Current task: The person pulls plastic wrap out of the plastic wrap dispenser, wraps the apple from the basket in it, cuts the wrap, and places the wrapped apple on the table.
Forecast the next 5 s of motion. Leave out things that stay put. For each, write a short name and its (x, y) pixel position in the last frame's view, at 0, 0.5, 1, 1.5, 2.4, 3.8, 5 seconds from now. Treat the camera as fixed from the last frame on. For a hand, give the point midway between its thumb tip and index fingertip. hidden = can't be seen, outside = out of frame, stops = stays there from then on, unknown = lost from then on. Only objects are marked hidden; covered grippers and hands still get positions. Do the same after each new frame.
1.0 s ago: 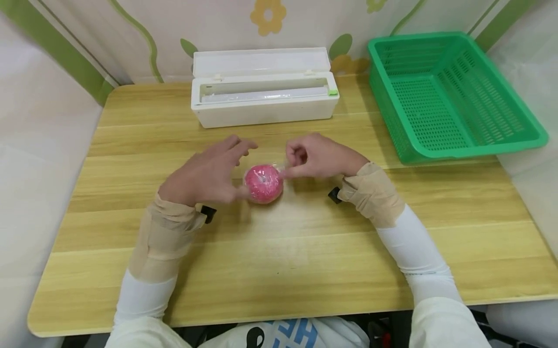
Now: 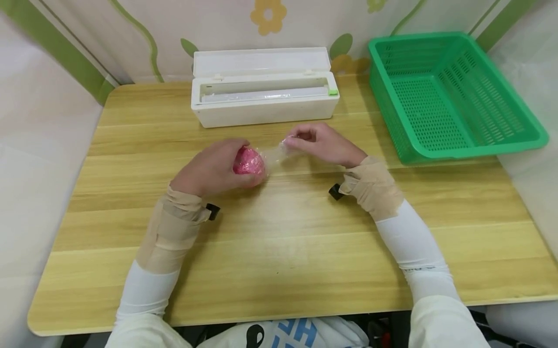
pink apple: (248, 163) (257, 165) (268, 173) (276, 176) (285, 175) (268, 144) (260, 155)
clear plastic wrap sheet: (273, 156) (284, 146) (291, 152) (295, 160) (301, 170) (277, 152) (268, 163)
left hand: (255, 166) (261, 163) (273, 170) (280, 176) (286, 176) (269, 147) (265, 151)
right hand: (287, 142) (295, 121) (297, 116) (290, 123) (279, 134) (285, 127) (268, 160)

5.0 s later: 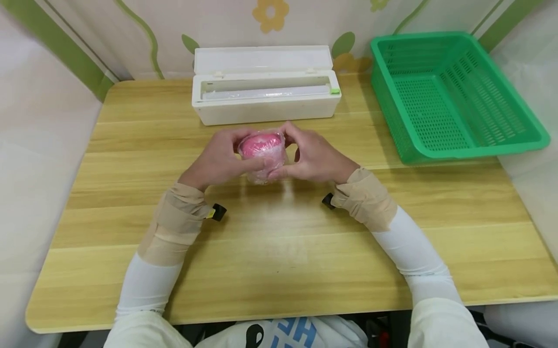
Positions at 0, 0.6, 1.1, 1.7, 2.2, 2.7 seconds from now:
pink apple: (262, 154) (264, 147) (264, 150) (264, 153) (270, 164) (272, 165)
clear plastic wrap sheet: (269, 161) (267, 148) (267, 151) (267, 156) (271, 166) (273, 168)
left hand: (267, 150) (261, 142) (260, 146) (267, 155) (272, 161) (271, 160)

